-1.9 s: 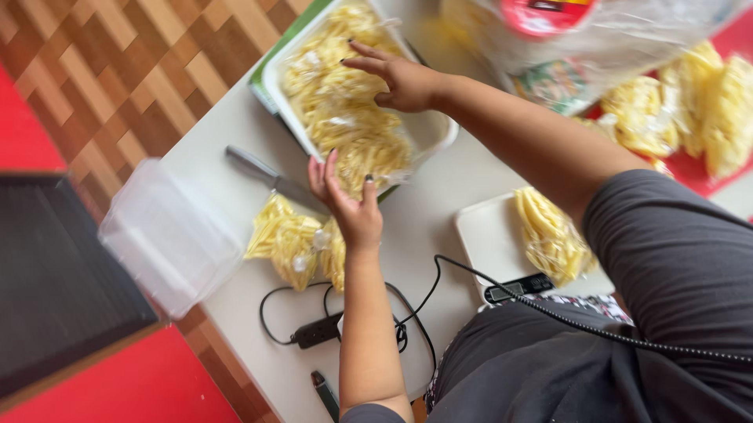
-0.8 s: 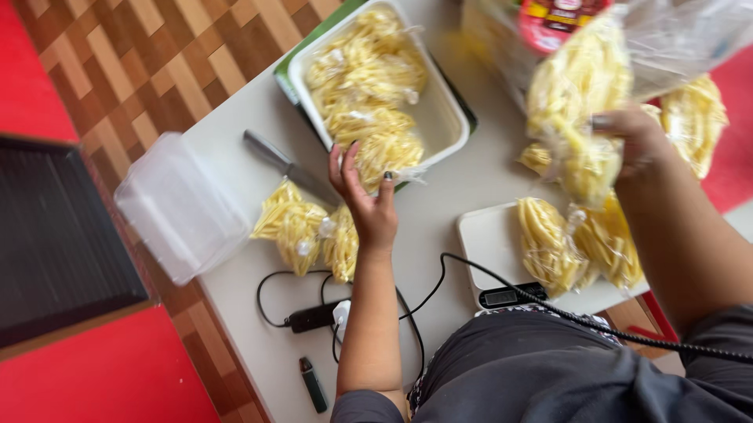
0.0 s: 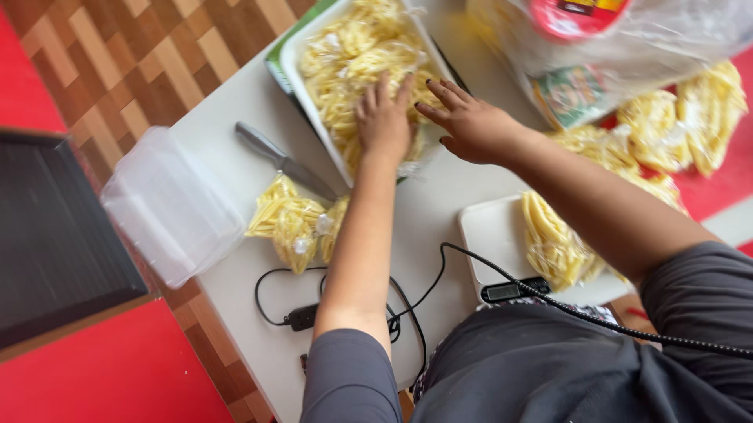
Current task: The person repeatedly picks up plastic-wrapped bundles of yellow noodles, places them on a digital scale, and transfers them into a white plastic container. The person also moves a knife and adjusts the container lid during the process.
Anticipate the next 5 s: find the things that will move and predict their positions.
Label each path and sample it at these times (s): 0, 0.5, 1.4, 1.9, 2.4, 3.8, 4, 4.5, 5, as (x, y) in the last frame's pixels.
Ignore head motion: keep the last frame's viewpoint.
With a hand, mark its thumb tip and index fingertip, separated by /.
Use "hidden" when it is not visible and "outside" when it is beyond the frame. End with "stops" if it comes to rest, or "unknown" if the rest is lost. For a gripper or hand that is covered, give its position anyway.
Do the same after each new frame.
plastic-wrapped bundle of yellow strips: (407, 96) (405, 79) (405, 79) (405, 79) (405, 79) hidden hidden hidden hidden
plastic-wrapped bundle of yellow strips: (712, 114) (712, 114) (440, 85) (450, 102) (409, 126) stops
plastic-wrapped bundle of yellow strips: (653, 127) (653, 127) (653, 127) (653, 127) (681, 120) (316, 58) stops
plastic-wrapped bundle of yellow strips: (592, 146) (592, 146) (592, 146) (592, 146) (592, 146) (592, 146) (592, 146) (560, 152) (416, 94)
left hand: (414, 121)/(407, 75) (415, 114)/(411, 75) (448, 118)/(425, 57) (454, 123)/(453, 76) (437, 152)/(426, 113) (321, 130)/(289, 93) (324, 89)/(294, 43) (322, 88)/(289, 45) (304, 120)/(281, 93)
right hand: (449, 137)/(423, 101) (712, 109)/outside (479, 157)/(476, 109) (677, 126)/(701, 95) (685, 117)/(675, 99) (367, 77)/(366, 45) (603, 100)/(582, 76) (575, 176)/(590, 127) (452, 96)/(446, 65)

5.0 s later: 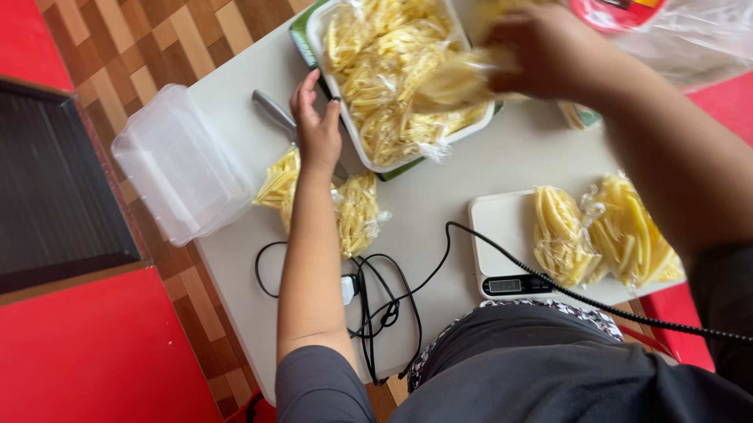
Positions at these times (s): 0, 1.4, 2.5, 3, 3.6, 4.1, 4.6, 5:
plastic-wrapped bundle of yellow strips: (459, 80) (382, 76) (369, 90) hidden hidden hidden hidden hidden
plastic-wrapped bundle of yellow strips: (564, 236) (564, 236) (420, 148) (353, 97) (359, 61) (354, 89) stops
plastic-wrapped bundle of yellow strips: (629, 230) (629, 230) (629, 230) (629, 230) (629, 230) (594, 144) outside (364, 15)
left hand: (336, 100)/(315, 70) (378, 92)/(361, 55) (420, 154)/(407, 122) (352, 126)/(329, 97) (398, 91)/(385, 46) (371, 120)/(336, 89) (359, 132)/(328, 101) (347, 144)/(316, 112)
right hand: (495, 86)/(491, 53) (648, 201)/(654, 160) (434, 157)/(407, 108) (383, 97)/(370, 56) (621, 222)/(660, 166) (606, 149)/(597, 99) (393, 0)/outside (387, 23)/outside

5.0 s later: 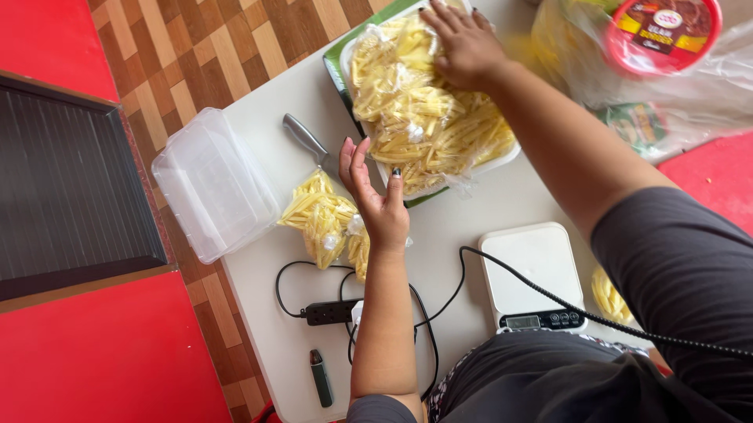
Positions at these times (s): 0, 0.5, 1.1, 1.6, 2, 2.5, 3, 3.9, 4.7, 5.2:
plastic-wrapped bundle of yellow strips: (424, 49) (467, 60) (467, 60) (467, 60) (467, 60) hidden hidden hidden hidden hidden
plastic-wrapped bundle of yellow strips: (624, 235) (624, 235) (537, 115) (448, 81) (453, 88) (453, 88) hidden hidden hidden hidden
plastic-wrapped bundle of yellow strips: (609, 296) (609, 296) (609, 296) (609, 296) (609, 296) (615, 249) (571, 197) (481, 93) hidden hidden
plastic-wrapped bundle of yellow strips: (653, 261) (653, 261) (653, 261) (653, 261) (653, 261) (653, 261) (653, 261) (653, 261) (475, 121) (424, 156)
left hand: (396, 177)/(370, 144) (421, 185)/(394, 147) (423, 184)/(389, 146) (382, 192)/(352, 160) (420, 184)/(391, 144) (402, 190)/(372, 156) (245, 299)/(200, 294) (492, 130)/(494, 81) (340, 218)/(317, 198) (412, 168)/(390, 139)

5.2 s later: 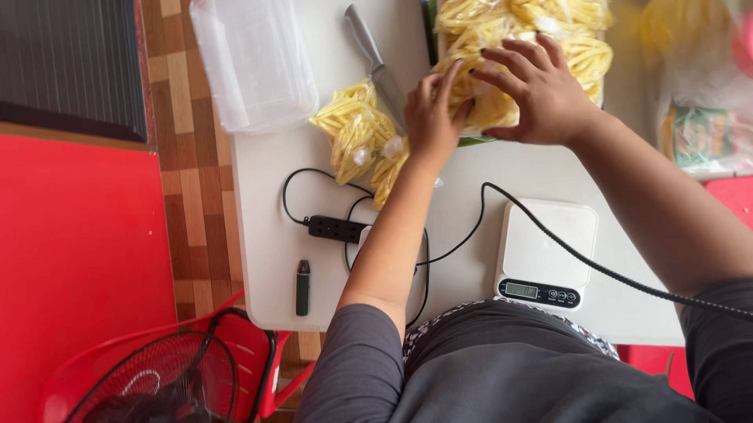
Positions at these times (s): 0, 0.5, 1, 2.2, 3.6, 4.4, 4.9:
plastic-wrapped bundle of yellow strips: (492, 92) (556, 100) stops
plastic-wrapped bundle of yellow strips: (356, 147) (356, 147) (352, 104) (526, 13) outside hidden hidden
plastic-wrapped bundle of yellow strips: (344, 110) (344, 110) hidden (364, 114) (348, 111) outside (550, 20)
left hand: (467, 106)/(461, 62) (396, 132)/(373, 89) (368, 116)/(346, 85) (352, 123)/(354, 80) (355, 95)/(340, 62) (537, 22)/outside (547, 61)/outside
right hand: (498, 120)/(483, 79) (493, 120)/(476, 80) (542, 133)/(547, 95) (487, 27)/outside outside outside (580, 46)/(571, 7)

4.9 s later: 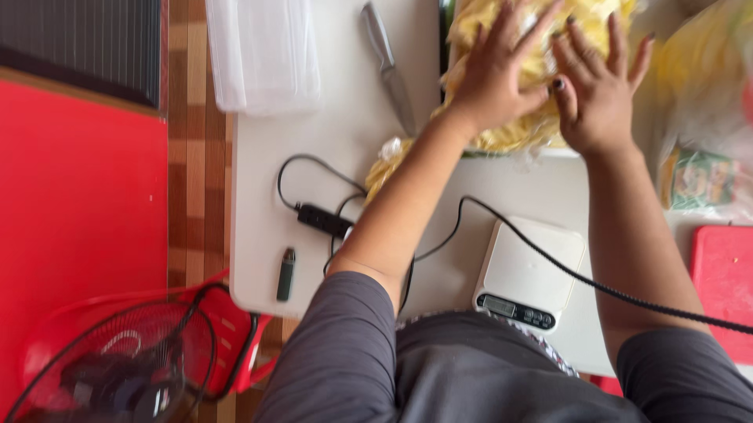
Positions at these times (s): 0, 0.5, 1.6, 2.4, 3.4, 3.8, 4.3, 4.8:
plastic-wrapped bundle of yellow strips: (541, 41) (535, 62) hidden hidden hidden hidden hidden hidden
plastic-wrapped bundle of yellow strips: (386, 167) (410, 161) hidden (543, 17) hidden hidden hidden hidden
plastic-wrapped bundle of yellow strips: hidden (398, 197) hidden (409, 156) outside outside (575, 15) (575, 15)
steel kitchen knife: (388, 68) (388, 68) (388, 68) (388, 68) (388, 68) (388, 68) (395, 65) (371, 75)
left hand: (541, 81)/(542, 6) (403, 174)/(395, 136) unknown
right hand: (566, 71)/(566, 31) (643, 124)/(636, 77) (645, 103)/(656, 80) (541, 35)/outside (662, 65)/(661, 37) (655, 80)/(653, 55) (668, 101)/(665, 79) (636, 123)/(644, 99)

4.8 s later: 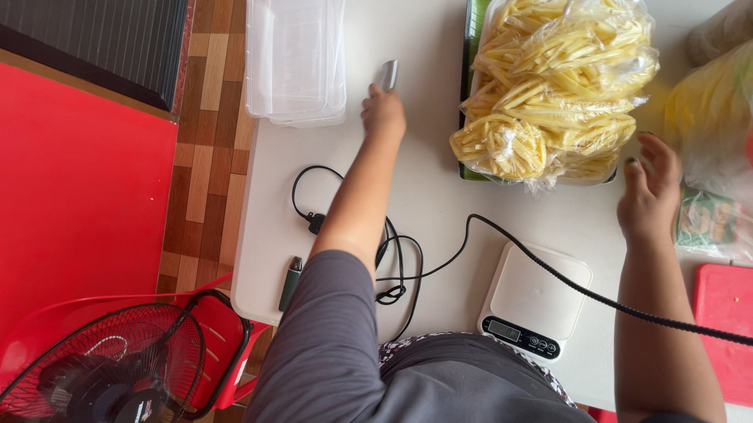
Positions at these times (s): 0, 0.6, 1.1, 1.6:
steel kitchen knife: (386, 100) (371, 132) stops
white plastic container: (553, 88) (560, 101) (697, 147) (697, 147)
left hand: (394, 102)/(387, 95) (471, 103)/(473, 110) (443, 171)/(431, 145) (497, 278)/(483, 230)
right hand: (636, 163)/(643, 141) (643, 100)/(623, 87) (678, 243)/(689, 208) unknown

